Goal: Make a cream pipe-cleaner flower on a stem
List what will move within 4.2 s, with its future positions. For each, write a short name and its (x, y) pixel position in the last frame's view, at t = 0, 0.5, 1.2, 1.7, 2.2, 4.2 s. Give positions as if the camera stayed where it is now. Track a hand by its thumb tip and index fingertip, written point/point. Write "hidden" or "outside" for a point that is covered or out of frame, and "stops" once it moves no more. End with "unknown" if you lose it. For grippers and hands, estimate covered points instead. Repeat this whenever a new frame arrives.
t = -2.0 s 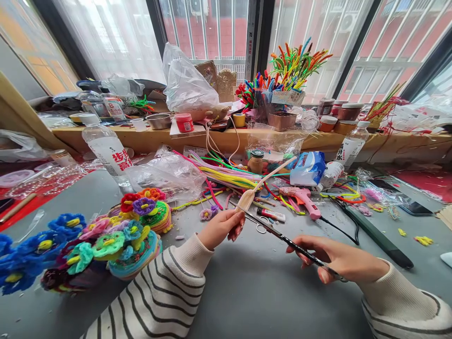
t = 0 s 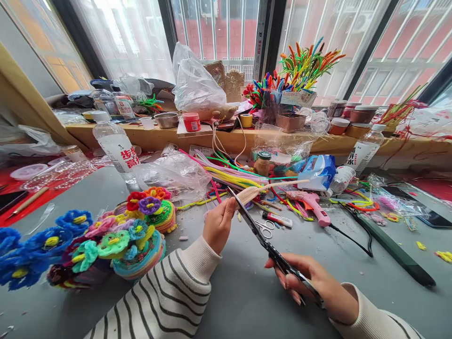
large black-handled scissors: (273, 252) (269, 256) stops
right hand: (285, 279)/(268, 272) (293, 292)/(265, 276) (287, 286)/(259, 274) (275, 291)/(275, 290) (274, 294)/(274, 290) (275, 289)/(274, 286)

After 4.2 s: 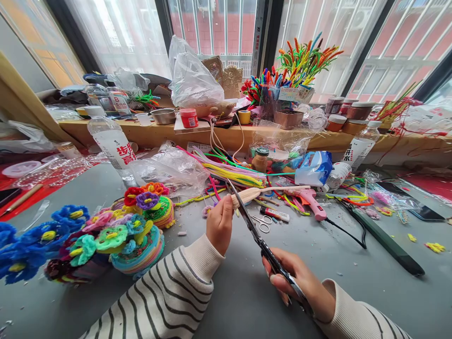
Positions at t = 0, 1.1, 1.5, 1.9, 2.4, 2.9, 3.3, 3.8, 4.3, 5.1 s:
right hand: (272, 279)/(271, 277) (273, 281)/(267, 278) (267, 282)/(270, 282) (279, 283)/(268, 278) (269, 281)/(270, 282) (266, 278)/(272, 280) (275, 268)/(267, 270) (272, 269)/(269, 271) (271, 274)/(268, 274) (281, 280)/(274, 278)

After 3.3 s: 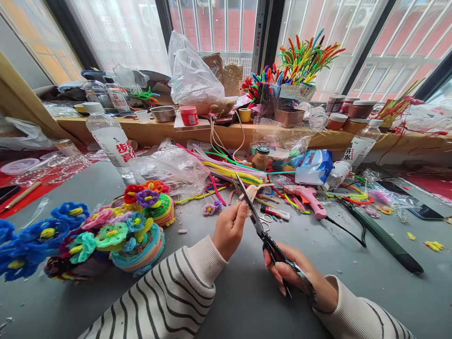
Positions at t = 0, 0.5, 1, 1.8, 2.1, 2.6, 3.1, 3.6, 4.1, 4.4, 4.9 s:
cream pipe-cleaner bundle with stem: (251, 192) (251, 193) (251, 195) (250, 197) (251, 196) (250, 198) (251, 201) (250, 202) (249, 202) stops
left hand: (247, 207)/(249, 221) (237, 200)/(238, 215) (234, 200)/(238, 213) (237, 204)/(239, 217) (238, 204)/(239, 218) (238, 204)/(239, 219) (237, 203)/(236, 219) (237, 203)/(236, 218) (237, 203)/(238, 217) (238, 203)/(239, 217) (236, 202)/(235, 217)
right hand: (276, 265)/(268, 268) (273, 266)/(270, 269) (272, 272)/(269, 272) (282, 278)/(275, 276) (283, 272)/(279, 274) (282, 273)/(279, 276) (280, 274)/(276, 278) (285, 277)/(273, 279) (275, 275)/(276, 281) (278, 274)/(275, 278) (298, 292)/(276, 282)

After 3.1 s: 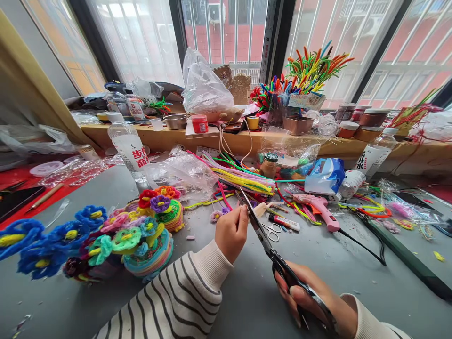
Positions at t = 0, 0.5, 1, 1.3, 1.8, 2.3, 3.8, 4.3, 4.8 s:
cream pipe-cleaner bundle with stem: (260, 209) (259, 210) (258, 210) (257, 208) (257, 208) (257, 208) (241, 214) stops
large black-handled scissors: (277, 260) (274, 258) (275, 260) (276, 260) (275, 261) (274, 261) (285, 245) (287, 251) (295, 264)
left hand: (246, 210)/(245, 227) (246, 211)/(245, 226) (246, 211)/(247, 225) (247, 211)/(248, 225) (245, 209)/(244, 225) (246, 211)/(246, 226) (221, 200)/(223, 185) (233, 198)/(234, 194) (231, 196)/(231, 190)
right hand: (293, 289)/(287, 293) (299, 293)/(284, 294) (287, 290)/(287, 296) (290, 289)/(286, 293) (314, 311)/(288, 298) (290, 290)/(288, 298) (284, 266)/(291, 278) (284, 274)/(291, 280) (321, 299)/(312, 281)

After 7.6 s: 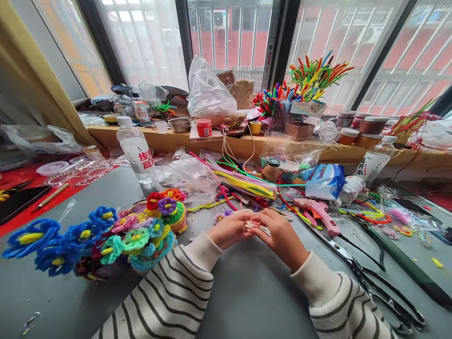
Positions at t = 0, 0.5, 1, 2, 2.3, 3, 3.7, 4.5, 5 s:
cream pipe-cleaner bundle with stem: (247, 217) (247, 217) (247, 217) (252, 204) (258, 224) (256, 213) (267, 230) (279, 218) (276, 224)
left hand: (254, 229)/(259, 218) (254, 231)/(260, 223) (236, 209)/(240, 202) (251, 207)/(251, 207) (263, 227)/(264, 229) (261, 210)/(260, 211) (272, 231)/(261, 235) (265, 217)/(260, 221) (264, 217)/(266, 228)
right hand: (253, 226)/(251, 222) (269, 234)/(265, 236) (333, 191)/(343, 184) (261, 222)/(260, 226) (264, 221)/(262, 228) (273, 218)/(276, 226) (266, 238)/(264, 247) (277, 223)/(274, 226) (275, 231)/(273, 238)

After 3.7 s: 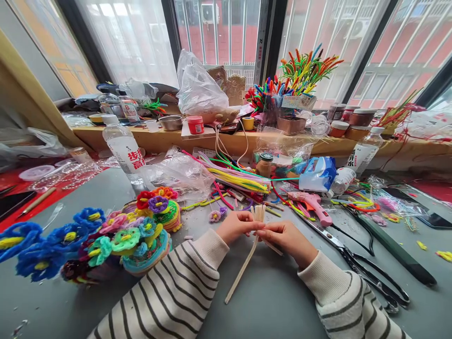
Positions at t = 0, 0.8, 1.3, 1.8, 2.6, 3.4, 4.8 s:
cream pipe-cleaner bundle with stem: (258, 224) (271, 212) (268, 218) (261, 225) (270, 216) (261, 230) (259, 221)
left hand: (265, 226)/(254, 230) (258, 212)/(254, 217) (257, 212)/(260, 223) (261, 219)/(255, 223) (262, 224)/(260, 226) (264, 226)/(262, 230) (260, 219)/(249, 212)
right hand: (259, 233)/(259, 242) (270, 217)/(267, 220) (268, 225)/(267, 232) (261, 233)/(261, 242) (269, 219)/(269, 229) (269, 221)/(266, 227) (278, 213)/(276, 214)

